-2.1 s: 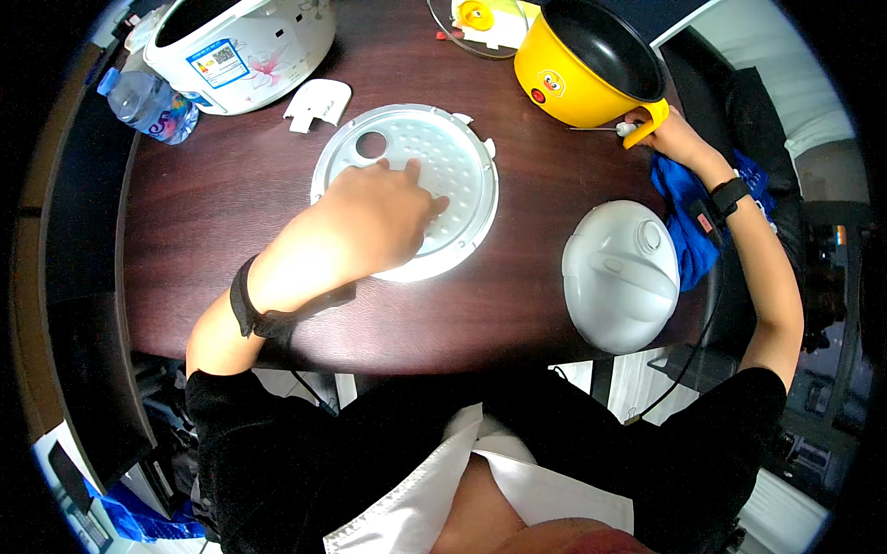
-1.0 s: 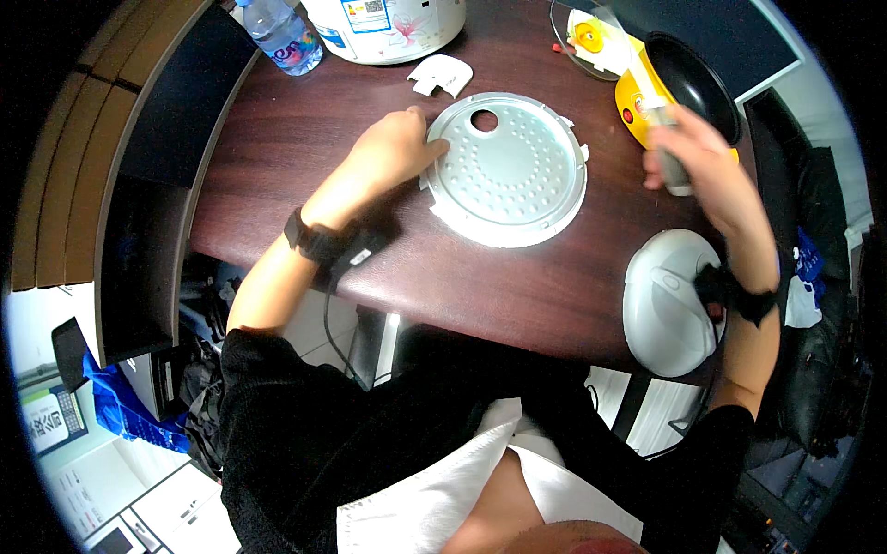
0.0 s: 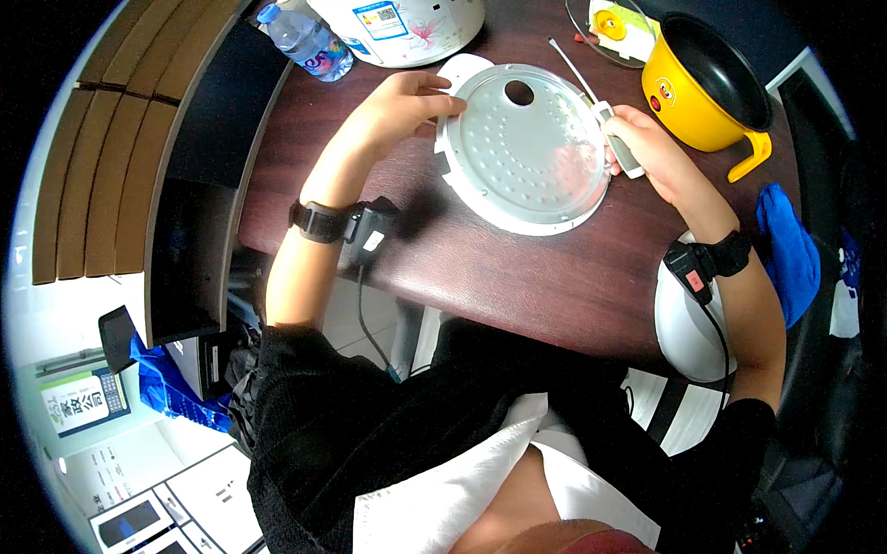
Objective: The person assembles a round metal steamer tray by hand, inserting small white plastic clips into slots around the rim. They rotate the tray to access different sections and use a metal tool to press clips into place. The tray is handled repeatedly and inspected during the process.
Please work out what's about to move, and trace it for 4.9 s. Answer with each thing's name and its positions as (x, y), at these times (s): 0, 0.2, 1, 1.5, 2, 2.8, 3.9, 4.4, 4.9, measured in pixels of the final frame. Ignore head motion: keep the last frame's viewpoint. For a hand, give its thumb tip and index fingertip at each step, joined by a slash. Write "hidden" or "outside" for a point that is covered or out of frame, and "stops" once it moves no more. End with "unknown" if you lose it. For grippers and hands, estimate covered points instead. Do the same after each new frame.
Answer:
round metal steamer tray with white rim: (527, 148) (526, 148) (556, 103) (530, 45) (551, 28) (563, 30) (587, 20) (607, 6) (602, 12)
metal pry tool with grey-white handle: (601, 109) (602, 107) (650, 69) (719, 106) (723, 128) (719, 69) (758, 85) stops
left hand: (461, 105)/(455, 90) (463, 101)/(463, 84) (505, 144)/(531, 91) (511, 158)/(526, 150) (511, 149)/(540, 122) (528, 136)/(559, 127) (540, 133)/(546, 119) (503, 45)/(440, 3) (482, 50)/(487, 17)
right hand: (604, 125)/(597, 125) (606, 125)/(600, 122) (633, 109)/(633, 66) (665, 106)/(687, 78) (683, 100)/(706, 91) (695, 65)/(673, 57) (712, 73)/(703, 41) (723, 72)/(722, 42) (714, 73)/(718, 46)

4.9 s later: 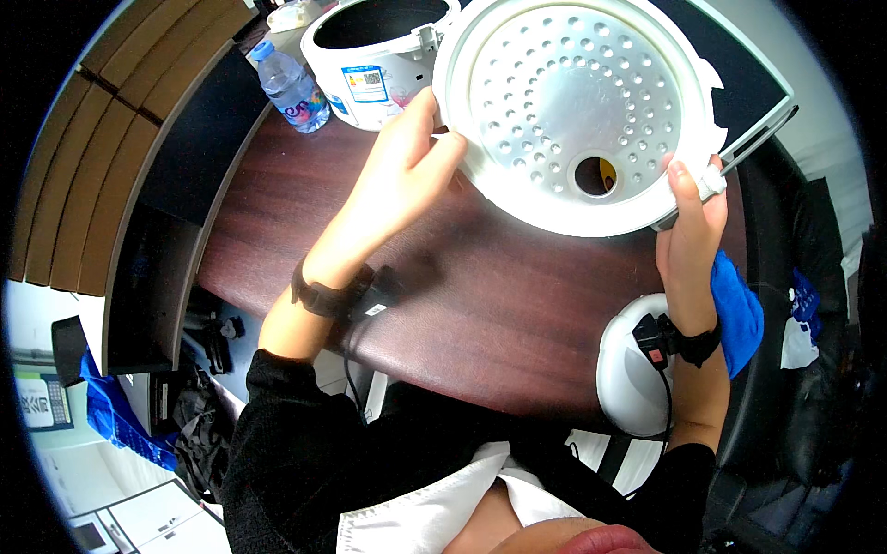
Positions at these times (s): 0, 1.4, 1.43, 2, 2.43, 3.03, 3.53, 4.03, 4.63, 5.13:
round metal steamer tray with white rim: (577, 104) (533, 120) (531, 116) (529, 168) (526, 136) (529, 129) (518, 182) (495, 160) (524, 125) (538, 130)
metal pry tool with grey-white handle: (717, 175) (663, 152) (672, 154) (659, 163) (664, 164) (662, 158) (632, 161) (645, 161) (648, 177) (637, 182)
left hand: (459, 136)/(468, 100) (459, 116)/(456, 96) (459, 123)/(455, 101) (496, 200)/(510, 199) (470, 156)/(420, 45) (391, 118)/(438, 97) (471, 137)/(477, 123) (474, 132)/(471, 117) (510, 110)/(496, 91) (525, 131)/(511, 114)
right hand: (672, 164)/(680, 134) (647, 159)/(645, 142) (655, 154)/(650, 144) (650, 155)/(623, 148) (644, 161)/(629, 149) (633, 161)/(634, 143) (603, 178)/(608, 153) (635, 169)/(628, 154) (636, 198)/(647, 165) (622, 195)/(639, 179)

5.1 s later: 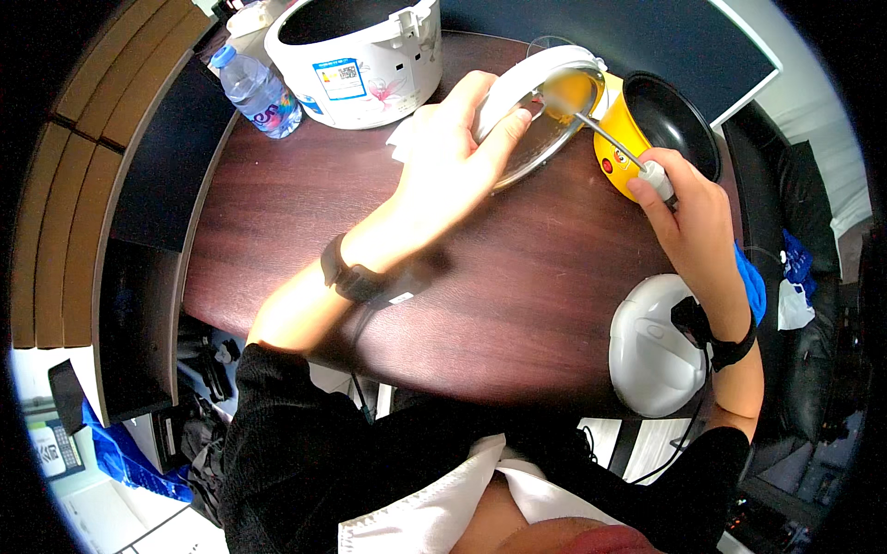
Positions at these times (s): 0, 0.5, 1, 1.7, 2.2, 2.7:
metal pry tool with grey-white handle: (644, 168) (645, 170) (644, 171) (658, 167) (630, 153) (621, 149)
left hand: (524, 118)/(506, 101) (526, 119)/(509, 104) (526, 123)/(509, 107) (531, 143)/(512, 129) (527, 147)/(538, 101) (520, 138)/(521, 111)
right hand: (630, 182)/(646, 165) (633, 179)/(649, 174) (632, 179)/(648, 173) (641, 168)/(681, 182) (614, 158)/(644, 169) (604, 152)/(627, 167)

